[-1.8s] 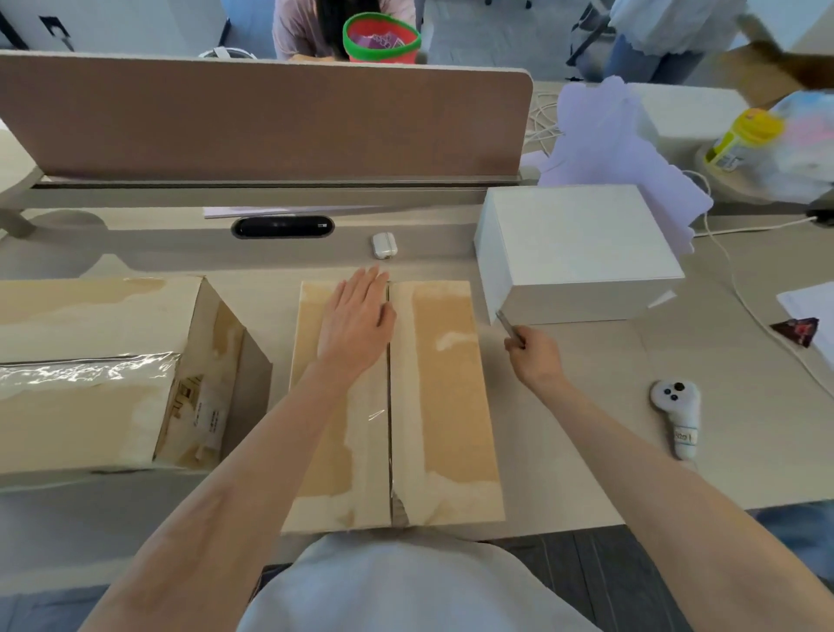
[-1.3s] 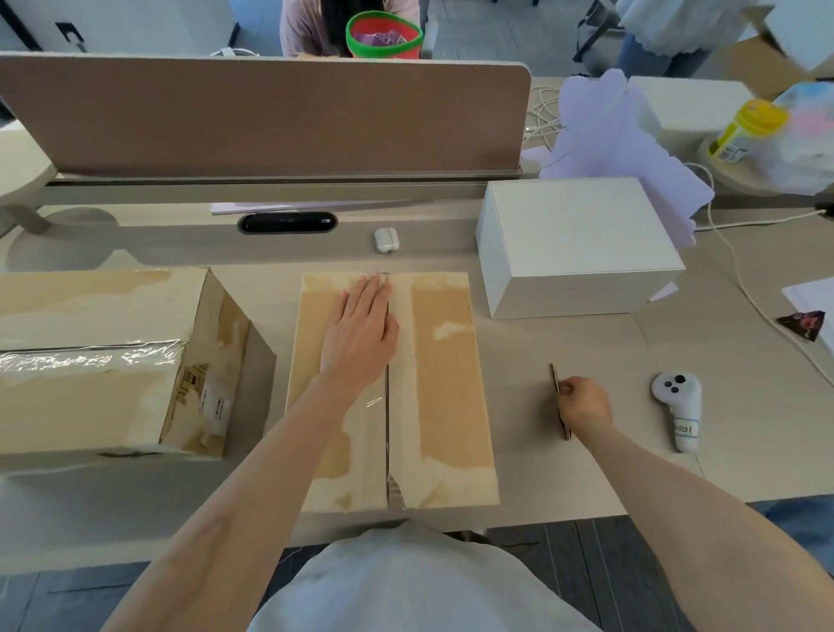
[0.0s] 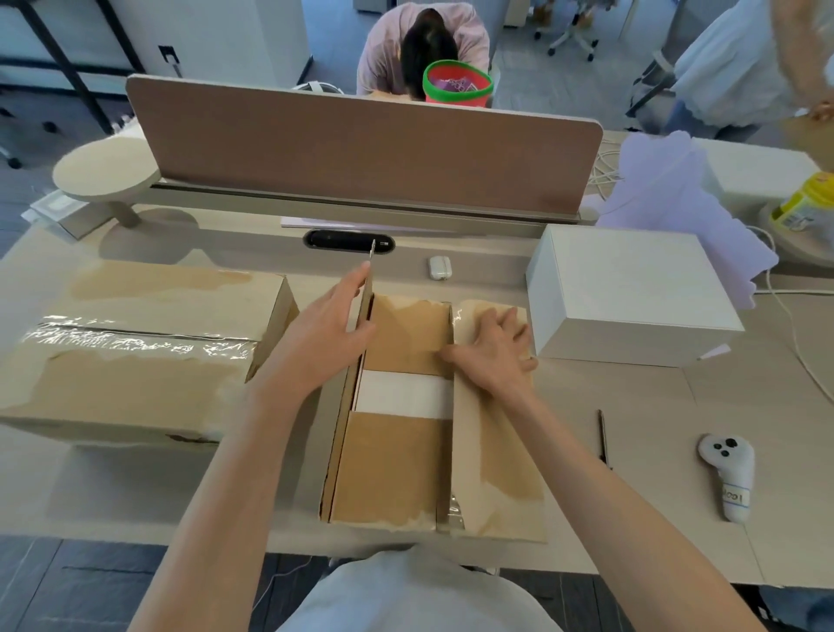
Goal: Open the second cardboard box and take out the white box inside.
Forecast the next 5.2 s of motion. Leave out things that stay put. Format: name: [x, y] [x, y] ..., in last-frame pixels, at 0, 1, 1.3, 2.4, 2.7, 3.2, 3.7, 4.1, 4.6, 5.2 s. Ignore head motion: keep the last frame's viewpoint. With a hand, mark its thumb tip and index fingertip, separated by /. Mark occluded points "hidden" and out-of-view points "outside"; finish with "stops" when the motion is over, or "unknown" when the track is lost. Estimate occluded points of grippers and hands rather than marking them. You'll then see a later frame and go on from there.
brown cardboard box: [437, 417] [416, 390] [396, 363] [406, 387] [412, 389] [403, 387] [399, 386] [395, 394] [400, 405] [400, 405]
left hand: [371, 319]/[367, 258] [351, 328]/[362, 287] [382, 349]/[361, 306] [385, 360]/[335, 328] [386, 341]/[387, 304] [271, 318]/[284, 289] [300, 345]/[312, 303] [297, 358]/[314, 311] [320, 368]/[335, 333] [328, 355]/[302, 336]
right hand: [445, 356]/[485, 317] [490, 268]/[478, 248] [414, 247]/[398, 219] [463, 274]/[457, 278] [545, 304]/[538, 283] [506, 323]/[518, 300] [513, 336]/[518, 314] [518, 349]/[524, 330] [480, 362]/[485, 342] [477, 367]/[495, 384]

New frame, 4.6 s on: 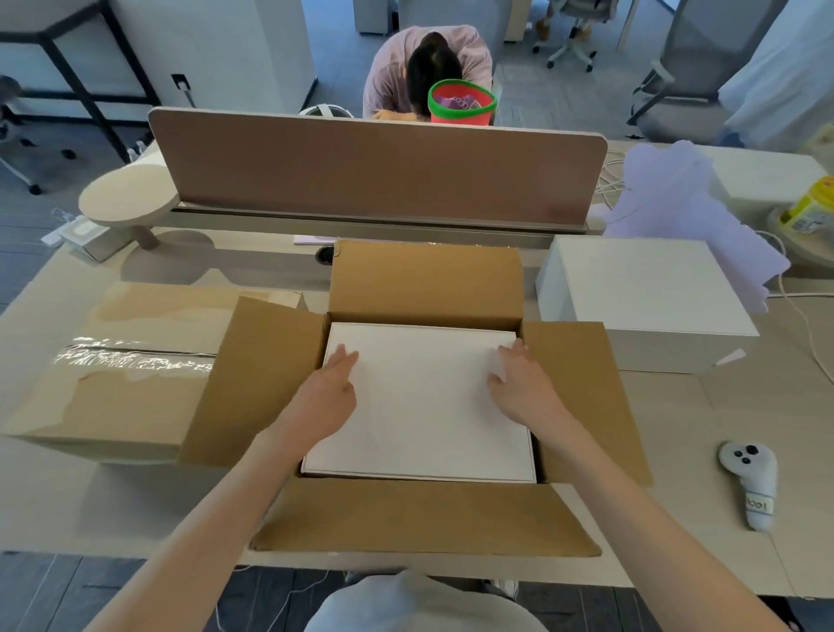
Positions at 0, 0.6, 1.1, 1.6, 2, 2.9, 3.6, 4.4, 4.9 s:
white box: [420, 401] [420, 410] [435, 393] [474, 337] [605, 250] [771, 216] [747, 233] [737, 235] [764, 232]
left hand: [339, 382]/[352, 348] [346, 370]/[320, 352] [332, 346]/[325, 328] [327, 263]/[332, 280] [425, 172]/[419, 195] [662, 160]/[633, 164] [637, 183]/[610, 188] [630, 190]/[604, 195] [625, 202]/[621, 183]
right hand: [495, 373]/[499, 353] [493, 378]/[512, 395] [530, 337]/[541, 370] [584, 281]/[586, 305] [701, 224]/[711, 252] outside/[828, 187] [803, 196]/[802, 198] [801, 197]/[802, 200] [745, 180]/[734, 172]

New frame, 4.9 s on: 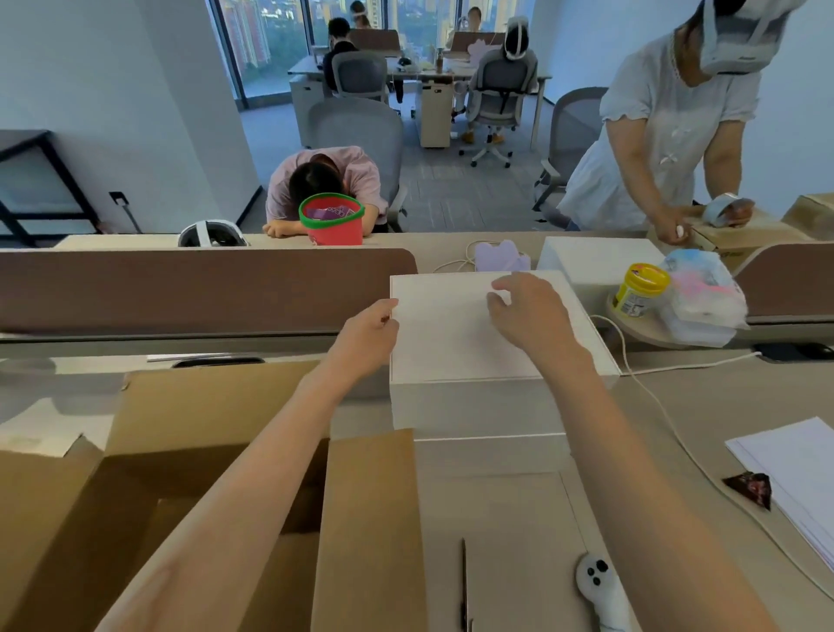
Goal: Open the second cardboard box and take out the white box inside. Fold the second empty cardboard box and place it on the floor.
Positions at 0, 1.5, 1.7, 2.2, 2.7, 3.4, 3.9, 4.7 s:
brown cardboard box: [202, 521] [184, 601] [188, 597] outside [171, 608] [142, 627] outside outside
left hand: [392, 319]/[397, 298] outside outside outside outside outside outside outside
right hand: [495, 292]/[495, 282] outside outside outside outside outside/[303, 620] outside/[289, 592] [242, 621]/[292, 548]

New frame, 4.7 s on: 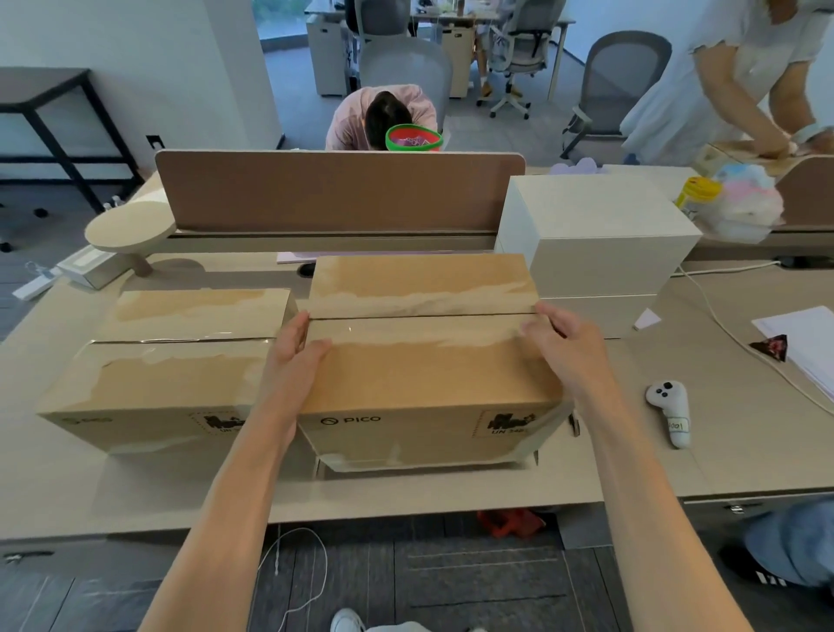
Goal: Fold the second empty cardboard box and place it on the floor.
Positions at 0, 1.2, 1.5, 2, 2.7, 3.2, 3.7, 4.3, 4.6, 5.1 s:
brown cardboard box: [427, 365] [423, 348] [424, 349] [440, 392] [442, 387] [445, 380] stops
slim metal utility knife: [573, 424] [573, 424] [573, 424] [573, 424] [573, 424] [627, 369] [611, 275] [374, 292] [336, 297] [321, 296]
left hand: [326, 337]/[308, 309] [341, 319]/[330, 296] [342, 321]/[329, 298] [364, 381]/[369, 358] [469, 364]/[482, 350] [504, 348]/[518, 338] [478, 335]/[495, 323] [369, 371]/[350, 339] [368, 370]/[356, 351] [367, 370]/[355, 352]
right hand: [528, 318]/[534, 298] [497, 317]/[510, 299] [498, 322]/[507, 306] [514, 376]/[523, 356] [569, 391]/[563, 378] [596, 425]/[601, 418] [566, 351]/[560, 343] [408, 353]/[397, 348] [390, 361]/[384, 361] [401, 371]/[388, 365]

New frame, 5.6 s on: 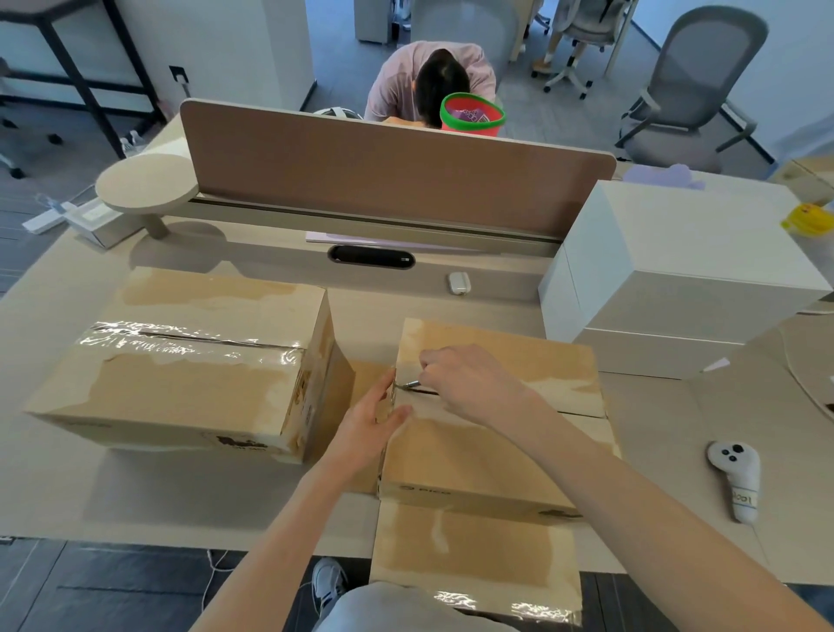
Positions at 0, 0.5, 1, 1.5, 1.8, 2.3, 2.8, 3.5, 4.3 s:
slim metal utility knife: [413, 384] [408, 383] [408, 383] [407, 381] [418, 385] [468, 393] [526, 401] [624, 409] [682, 416]
left hand: [410, 404]/[392, 369] [411, 404]/[392, 372] [414, 403]/[398, 377] [410, 403]/[393, 376] [410, 402]/[394, 376] [397, 408]/[433, 367] [452, 434]/[477, 407] [541, 435]/[541, 418] [581, 421]/[587, 403]
right hand: [447, 377]/[434, 380] [452, 392]/[442, 395] [436, 374]/[425, 377] [435, 377]/[422, 378] [441, 376]/[425, 380] [477, 378]/[466, 381] [522, 383]/[510, 388] [603, 393]/[585, 399] [670, 404]/[645, 407]

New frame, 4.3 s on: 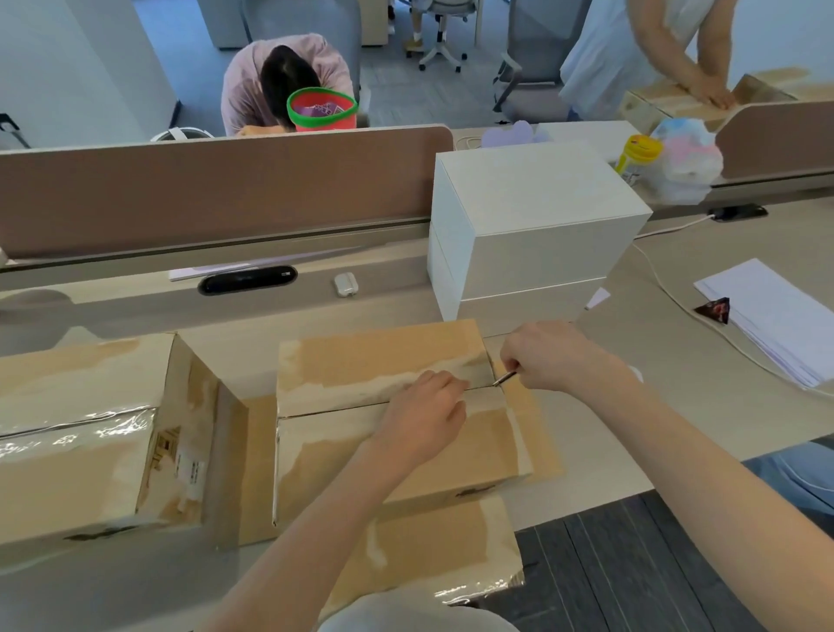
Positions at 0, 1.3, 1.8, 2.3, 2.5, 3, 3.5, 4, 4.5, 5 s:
slim metal utility knife: [506, 378] [521, 401] [528, 416] [523, 389] [518, 391] [511, 387] [513, 401] [519, 388] [507, 403] [503, 356]
left hand: [458, 398]/[464, 377] [476, 406]/[464, 404] [483, 406]/[478, 402] [481, 401]/[472, 396] [486, 404]/[474, 382] [471, 400]/[461, 321] [476, 397]/[457, 346] [476, 392]/[455, 347] [476, 394]/[458, 345] [460, 396]/[437, 362]
right hand: [532, 358]/[515, 366] [546, 403]/[522, 404] [552, 414]/[531, 416] [540, 393]/[521, 391] [538, 399]/[524, 404] [533, 395]/[518, 404] [538, 409]/[510, 406] [541, 398]/[520, 396] [533, 418]/[503, 413] [517, 361]/[499, 360]

